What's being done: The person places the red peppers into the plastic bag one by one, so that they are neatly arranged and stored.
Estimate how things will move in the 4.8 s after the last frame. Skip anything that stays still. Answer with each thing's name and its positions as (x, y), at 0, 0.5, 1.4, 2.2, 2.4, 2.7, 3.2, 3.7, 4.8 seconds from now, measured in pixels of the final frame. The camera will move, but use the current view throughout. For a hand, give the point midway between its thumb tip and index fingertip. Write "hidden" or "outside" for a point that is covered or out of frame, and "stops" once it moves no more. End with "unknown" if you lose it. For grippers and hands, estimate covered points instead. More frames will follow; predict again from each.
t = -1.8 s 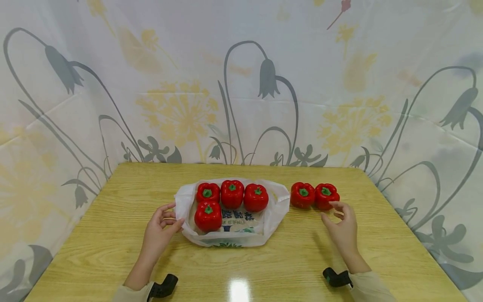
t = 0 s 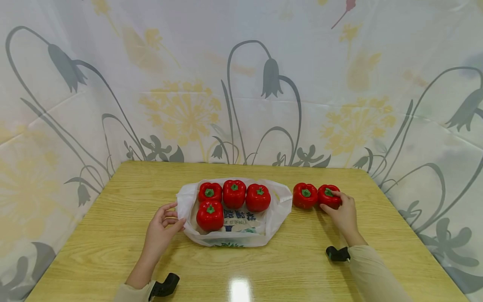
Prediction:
red bell pepper: (329, 197) (331, 198) (330, 203) (314, 208) (307, 208) (299, 208) (285, 207) (272, 208) (246, 213)
right hand: (328, 198) (330, 198) (330, 206) (315, 211) (309, 211) (300, 210) (288, 210) (274, 211) (248, 216)

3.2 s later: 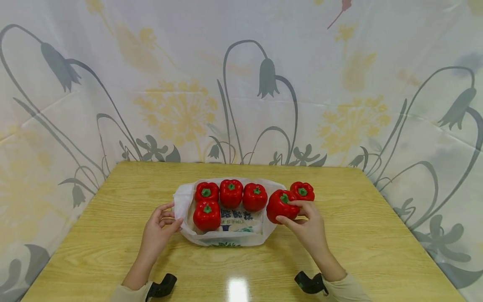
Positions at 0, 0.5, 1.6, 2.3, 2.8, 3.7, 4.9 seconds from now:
red bell pepper: (282, 206) (269, 207) (243, 212) (232, 215) (229, 216) stops
right hand: (285, 209) (271, 210) (245, 216) (237, 220) (233, 220) (253, 213) (286, 212)

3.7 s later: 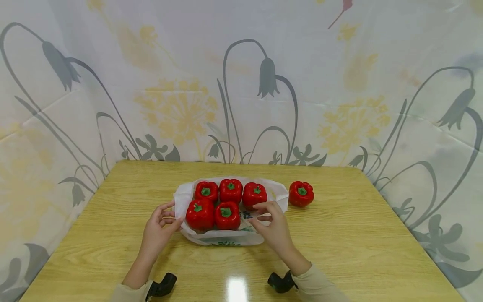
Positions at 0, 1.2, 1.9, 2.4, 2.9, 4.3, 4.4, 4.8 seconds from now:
right hand: (253, 213) (286, 212) (299, 210) (304, 204) (305, 198) stops

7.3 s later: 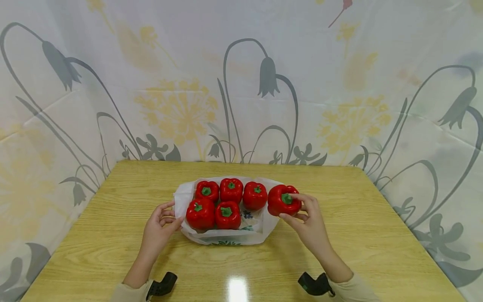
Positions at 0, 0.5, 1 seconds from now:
red bell pepper: (284, 200) (271, 202) hidden
right hand: (286, 204) (273, 206) unknown

